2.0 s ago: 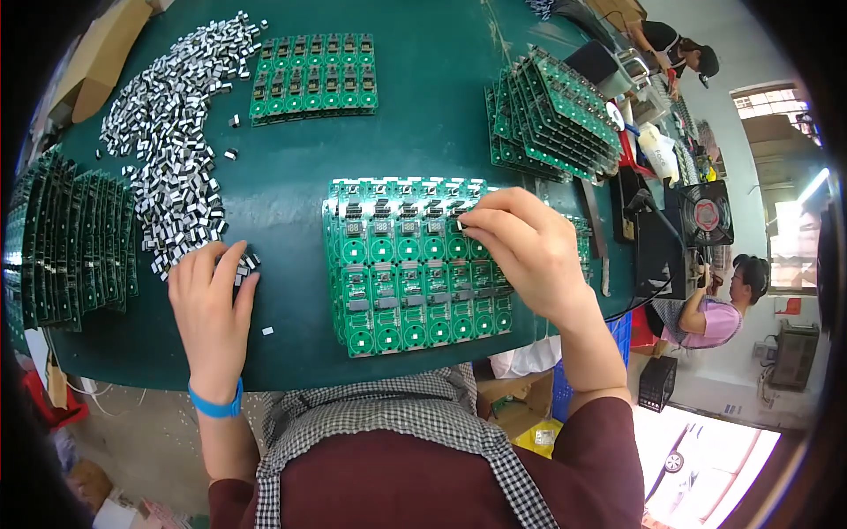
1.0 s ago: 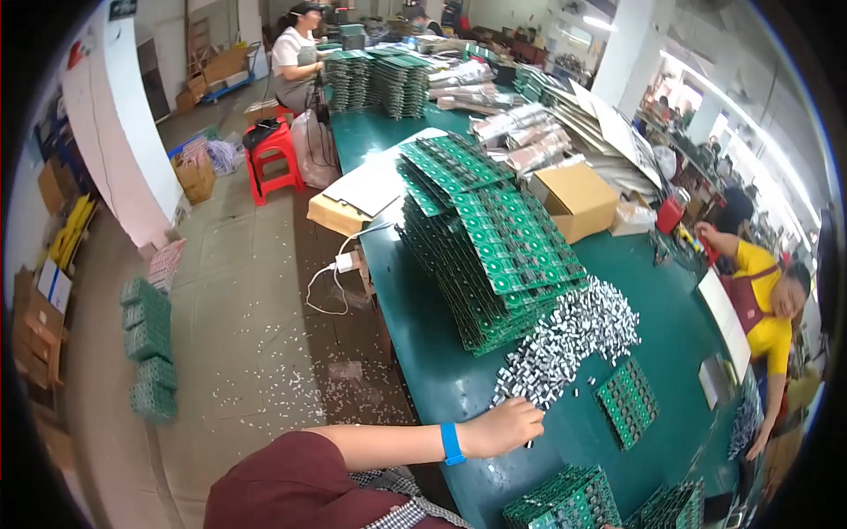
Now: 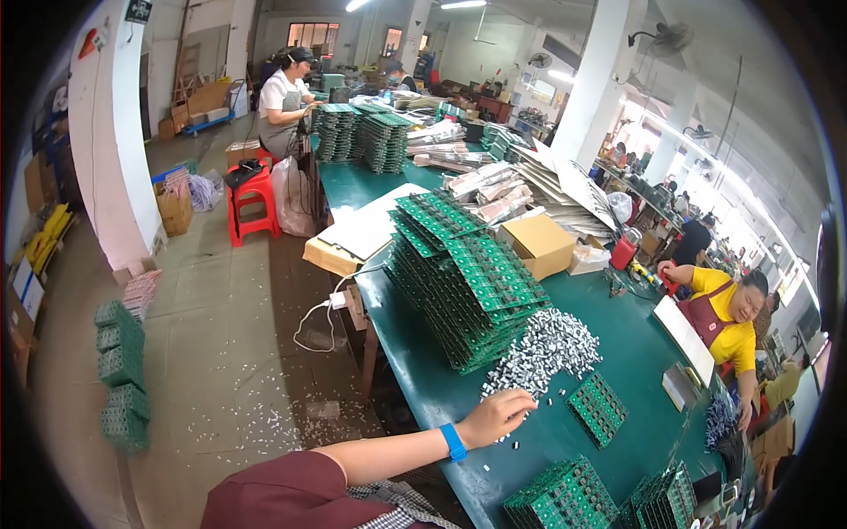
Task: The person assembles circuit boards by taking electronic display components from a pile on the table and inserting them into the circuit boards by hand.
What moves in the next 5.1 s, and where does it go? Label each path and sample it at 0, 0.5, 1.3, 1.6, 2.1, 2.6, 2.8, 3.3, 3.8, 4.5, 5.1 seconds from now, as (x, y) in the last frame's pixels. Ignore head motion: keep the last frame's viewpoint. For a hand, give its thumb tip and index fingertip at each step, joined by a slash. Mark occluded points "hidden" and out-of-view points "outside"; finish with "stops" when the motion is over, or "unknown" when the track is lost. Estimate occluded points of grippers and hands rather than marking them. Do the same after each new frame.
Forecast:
small black-and-white display component: hidden (516, 423) outside outside outside outside outside outside outside outside outside
left hand: (523, 413)/(533, 408) (534, 432)/(543, 425) outside outside outside outside outside outside outside outside outside

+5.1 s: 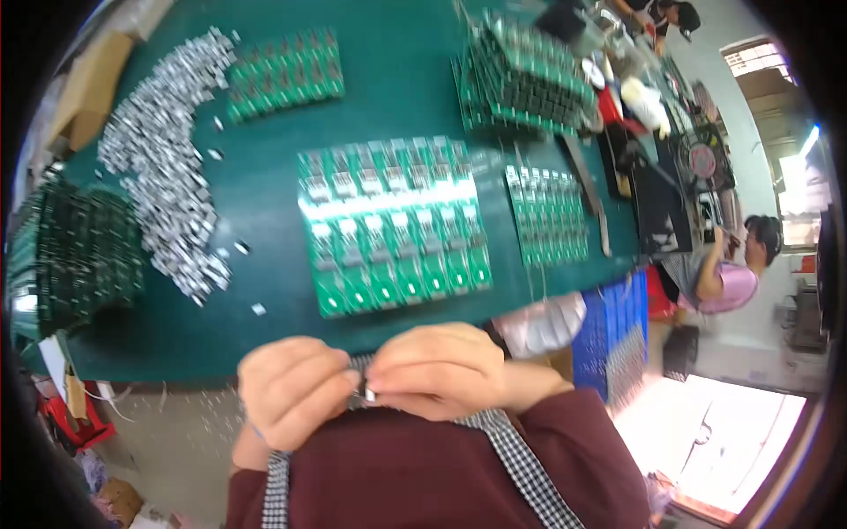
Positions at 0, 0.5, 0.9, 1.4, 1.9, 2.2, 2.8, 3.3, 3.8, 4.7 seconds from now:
small black-and-white display component: (368, 391) (379, 378) (437, 300) (442, 180) (435, 184) (443, 183) stops
small black-and-white display component: hidden hidden hidden hidden hidden hidden (385, 349) (387, 366) (389, 389) (389, 387)
left hand: (352, 373)/(351, 363) (357, 380)/(363, 367) (332, 406)/(328, 403) (279, 361)/(282, 341) (252, 351)/(251, 343) (259, 257)/(254, 230) (370, 354)/(368, 319) (374, 367)/(372, 356) (378, 386)/(375, 378) (379, 380)/(381, 373)
right hand: (371, 381)/(375, 369) (382, 386)/(384, 371) (435, 307)/(439, 290) (463, 189)/(458, 176) (462, 195)/(450, 180) (484, 200)/(464, 181) (378, 364)/(382, 328) (377, 370)/(386, 352) (386, 394)/(391, 367) (387, 389)/(392, 375)

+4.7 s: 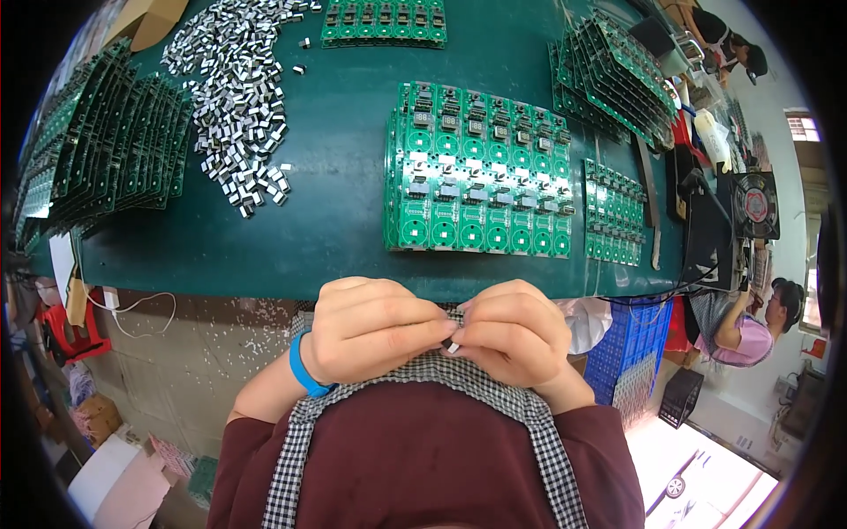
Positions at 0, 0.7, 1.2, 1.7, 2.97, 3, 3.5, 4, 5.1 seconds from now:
small black-and-white display component: (451, 345) (566, 159) (565, 149) stops
small black-and-white display component: hidden hidden hidden (282, 200) (419, 240) (417, 248) (397, 283) (389, 291) (400, 309)
small black-and-white display component: hidden hidden hidden hidden (403, 244) (400, 250) (376, 280) (360, 283) hidden
left hand: (434, 337)/(444, 328) (328, 332)/(335, 325) (265, 204)/(257, 177) (280, 206)/(280, 190) (395, 255)/(397, 227) (397, 263)/(397, 229) (379, 296)/(380, 269) (386, 292)/(385, 278) (375, 320)/(382, 301)
right hand: (441, 348)/(457, 332) (569, 174)/(575, 161) (571, 159)/(575, 146) (570, 159)/(573, 145) (500, 239)/(499, 189) (467, 257)/(465, 200) (400, 291)/(397, 268) (401, 300)/(385, 282) (409, 316)/(399, 304)

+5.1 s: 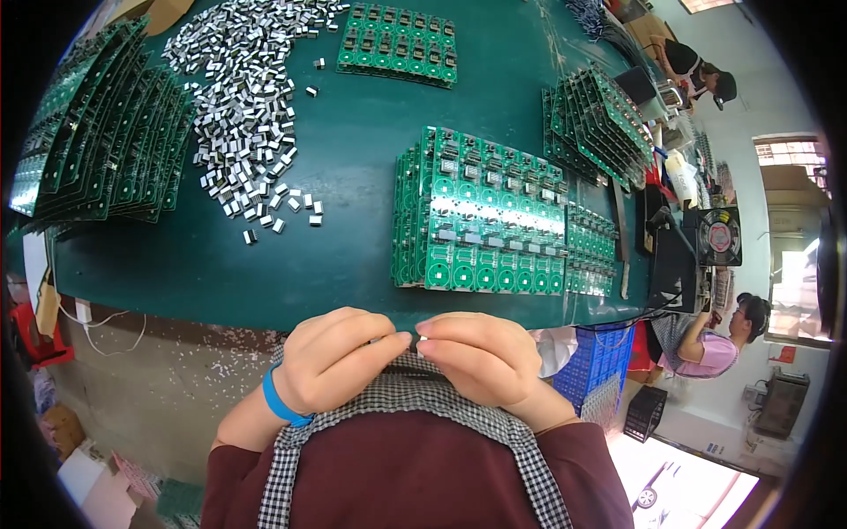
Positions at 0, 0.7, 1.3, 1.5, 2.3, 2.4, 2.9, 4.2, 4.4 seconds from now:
small black-and-white display component: (418, 343) (445, 249) stops
small black-and-white display component: hidden hidden (401, 297) (401, 298) (424, 366) (437, 349) (435, 365) (468, 252) (468, 251)
left hand: (386, 353)/(400, 335) (385, 314)/(389, 300) (424, 306)/(424, 283) (423, 311)/(425, 282) (413, 366)/(446, 304) (371, 354)/(394, 346) (417, 366)/(416, 352) (318, 234)/(322, 213) (322, 238)/(327, 219)
right hand: (422, 348)/(420, 338) (460, 258)/(455, 240) (474, 273)/(458, 247) (471, 273)/(454, 250) (430, 350)/(432, 343) (435, 351)/(439, 340) (425, 364)/(436, 349) (490, 268)/(479, 244) (487, 266)/(477, 245)

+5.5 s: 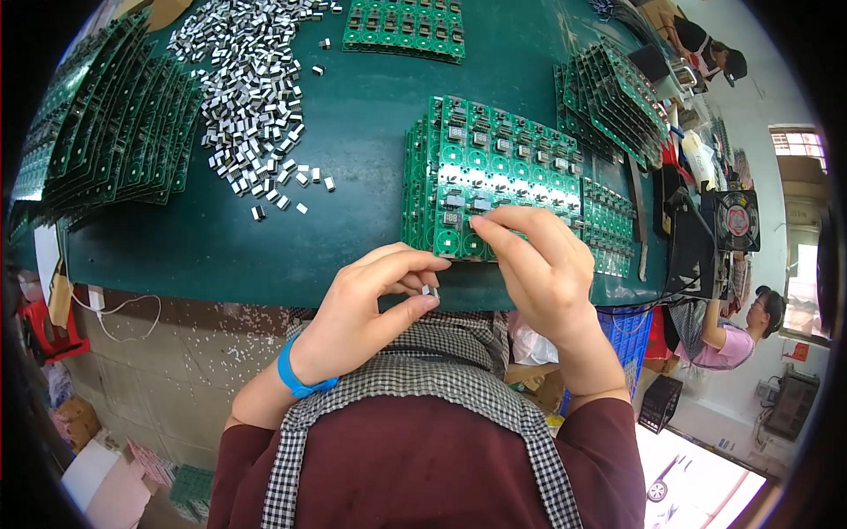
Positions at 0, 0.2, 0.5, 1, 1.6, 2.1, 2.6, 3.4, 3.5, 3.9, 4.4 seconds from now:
small black-and-white display component: (429, 291) (432, 294) (432, 290) (440, 294) (444, 293) (443, 321) (449, 333) (449, 365) (448, 365) (446, 350) (512, 256)
left hand: (430, 302)/(445, 262) (433, 303)/(448, 265) (434, 302)/(448, 262) (441, 305)/(449, 253) (439, 302)/(447, 255) (432, 325)/(446, 298) (430, 337)/(435, 327) (435, 364)/(438, 352) (435, 363)/(437, 352) (433, 349)/(438, 336) (382, 273)/(391, 263)
right hand: (498, 250)/(486, 218) (498, 252)/(487, 220) (503, 236)/(500, 215) (496, 225)/(497, 213) (493, 257)/(488, 230) (445, 337)/(462, 300) (442, 343)/(457, 332) (442, 361)/(451, 349) (442, 363)/(449, 352) (453, 352)/(455, 346) (508, 269)/(516, 254)

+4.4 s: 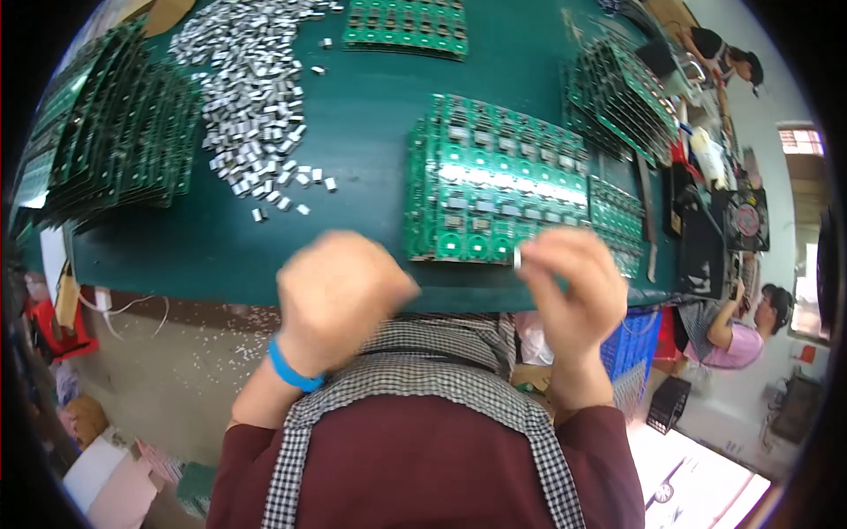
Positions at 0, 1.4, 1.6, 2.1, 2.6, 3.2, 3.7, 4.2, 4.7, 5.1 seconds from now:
small black-and-white display component: (519, 258) (509, 225) stops
small black-and-white display component: hidden (458, 321) (453, 352) (449, 360) (454, 345) (538, 224) (531, 226) (528, 219) stops
small black-and-white display component: hidden hidden hidden hidden hidden hidden (321, 194) (421, 249) (427, 255) (456, 289)
left hand: (386, 273)/(394, 263) (437, 318)/(441, 303) (432, 342)/(439, 333) (425, 352)/(438, 342) (431, 335)/(447, 328) (308, 200)/(305, 183) (317, 201)/(313, 183) (421, 261)/(423, 239) (425, 263)/(426, 242) (443, 300)/(455, 274)
right hand: (515, 271)/(523, 256) (449, 326)/(461, 309) (447, 344)/(459, 327) (444, 355)/(454, 340) (462, 352)/(459, 336) (546, 236)/(548, 219) (548, 249)/(538, 223) (532, 262)/(589, 199) (516, 266)/(524, 218) (460, 319)/(481, 281)

